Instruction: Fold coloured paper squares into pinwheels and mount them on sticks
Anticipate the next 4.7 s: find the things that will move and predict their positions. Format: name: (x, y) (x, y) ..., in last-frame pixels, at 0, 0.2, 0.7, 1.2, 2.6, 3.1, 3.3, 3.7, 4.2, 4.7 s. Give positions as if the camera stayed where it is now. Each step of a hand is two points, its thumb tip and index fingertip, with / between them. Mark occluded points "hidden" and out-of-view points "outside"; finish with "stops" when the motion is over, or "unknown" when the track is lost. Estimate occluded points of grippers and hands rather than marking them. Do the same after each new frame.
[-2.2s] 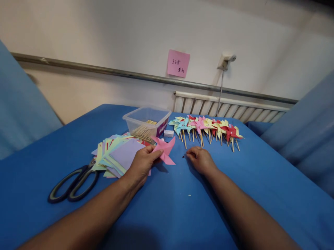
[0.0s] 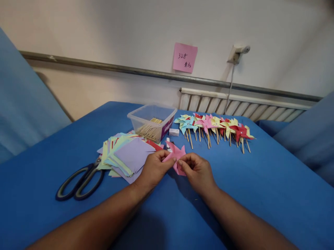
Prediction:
pink paper pinwheel: (176, 158) (176, 160) (176, 159) (178, 159) (180, 166) (180, 168) (181, 166) (181, 164) (185, 156) (174, 151)
small metal pin: (177, 160) (176, 160) (176, 160) (178, 161) hidden hidden hidden (181, 165) hidden hidden
left hand: (178, 158)/(175, 162) (179, 159)/(176, 164) (179, 159)/(176, 163) (179, 159)/(176, 164) (179, 166)/(181, 164) (181, 168)/(183, 168) (181, 168)/(182, 169) (184, 164)/(179, 166) (180, 161)/(174, 150) (182, 162)/(183, 155)
right hand: (179, 162)/(179, 165) (181, 161)/(180, 164) (182, 162)/(181, 164) (182, 163)/(182, 165) (182, 166)/(181, 160) (183, 165)/(184, 168) (183, 165)/(184, 168) (182, 164)/(184, 168) (190, 158)/(189, 159) (183, 162)/(177, 158)

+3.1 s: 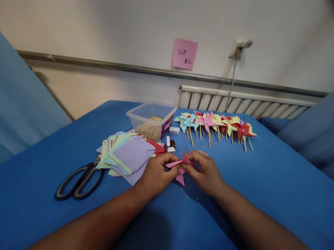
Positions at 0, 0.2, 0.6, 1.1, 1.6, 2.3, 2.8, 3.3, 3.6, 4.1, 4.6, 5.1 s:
pink paper pinwheel: (181, 167) (182, 165) (181, 163) (186, 155) (174, 149) (175, 160) (188, 180) (187, 180) (182, 168) (175, 154) stops
wooden stick: hidden hidden hidden hidden hidden hidden hidden hidden (177, 96) (183, 158) (189, 161) (185, 175)
left hand: (181, 167)/(183, 167) (182, 167)/(183, 167) (184, 163)/(179, 164) (180, 160)/(174, 148) (182, 161)/(183, 153) (177, 162)/(176, 164) (182, 183)/(179, 184) (181, 183)/(179, 183) (180, 169)/(175, 171) (181, 156)/(174, 159) (178, 156)/(172, 160) (175, 155)/(171, 162)
right hand: (183, 164)/(184, 167) (184, 164)/(185, 167) (183, 163)/(184, 166) (191, 156)/(190, 158) (184, 161)/(177, 157) (190, 149)/(186, 143) unknown

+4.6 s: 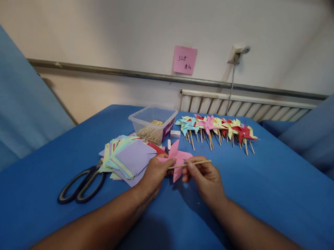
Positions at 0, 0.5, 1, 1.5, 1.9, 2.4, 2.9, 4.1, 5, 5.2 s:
wooden stick: (189, 164) (186, 178) (184, 187) (184, 180) stops
right hand: (190, 164)/(187, 165) (182, 181)/(173, 179) (178, 173)/(179, 168) (177, 168)/(180, 173) (177, 169)/(180, 175) (176, 170)/(181, 176) (176, 170)/(180, 177) (177, 169)/(181, 176) stops

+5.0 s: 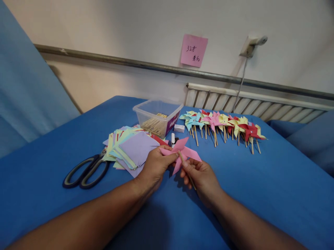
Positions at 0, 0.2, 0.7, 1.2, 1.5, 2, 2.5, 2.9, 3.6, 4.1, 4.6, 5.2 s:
pink paper pinwheel: (179, 152) (179, 152) (179, 153) (179, 153) (179, 153) (180, 152) (180, 150) (181, 149) (181, 148) (181, 149) (181, 151) (184, 158)
wooden stick: (188, 173) (188, 173) (188, 174) (188, 173) (188, 173) (190, 172) (187, 171) (186, 171) (184, 172) (182, 173) (175, 175) (176, 183)
right hand: (181, 161)/(183, 171) (181, 160)/(183, 170) (180, 163)/(183, 170) (179, 163)/(184, 168) (180, 162)/(185, 167) (181, 161)/(185, 167) (181, 160)/(185, 169) (181, 159)/(182, 169) (181, 161)/(180, 170) (179, 162)/(180, 171) (189, 158)/(185, 156) (186, 159)/(186, 160)

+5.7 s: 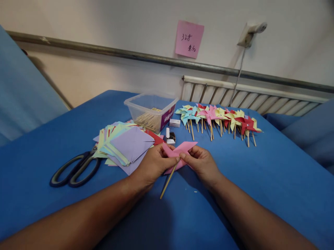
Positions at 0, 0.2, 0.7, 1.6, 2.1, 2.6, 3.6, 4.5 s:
pink paper pinwheel: (178, 153) (179, 153) (178, 153) (178, 153) (178, 153) (177, 153) (178, 152) (170, 141)
wooden stick: (169, 178) (168, 178) (169, 178) (170, 178) (170, 178) (170, 178) (171, 177) (170, 161)
left hand: (182, 159)/(176, 154) (182, 159)/(176, 154) (182, 159)/(177, 152) (182, 155)/(176, 152) (183, 157)/(179, 150) (181, 158)/(177, 152) (182, 158)/(177, 152) (172, 144)/(167, 140)
right hand: (179, 154)/(178, 153) (180, 155)/(178, 153) (179, 155)/(176, 152) (180, 155)/(180, 155) (181, 153)/(180, 153) (179, 155)/(178, 152) (179, 154)/(180, 154) (169, 168)/(172, 165)

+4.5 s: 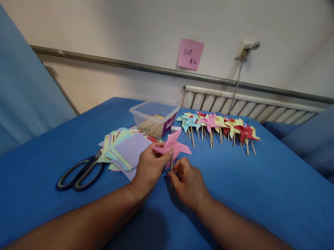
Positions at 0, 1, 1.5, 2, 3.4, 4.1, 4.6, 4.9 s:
pink paper pinwheel: (173, 147) (180, 143) (172, 148) (172, 151) (174, 158) stops
wooden stick: (172, 167) (177, 167) (172, 171) (163, 174) (167, 184) (160, 178) stops
small metal pin: hidden (180, 143) (172, 148) (172, 150) (175, 159) stops
left hand: (174, 150)/(169, 146) (171, 146)/(169, 142) (173, 148)/(172, 150) (173, 149)/(173, 147) (178, 158)/(180, 152) stops
right hand: (171, 174)/(173, 171) (175, 164)/(179, 163) (170, 170)/(175, 169) (173, 167)/(175, 164) (179, 163)/(183, 154) (188, 157)/(186, 152) (182, 162)/(183, 152) (182, 161)/(180, 152)

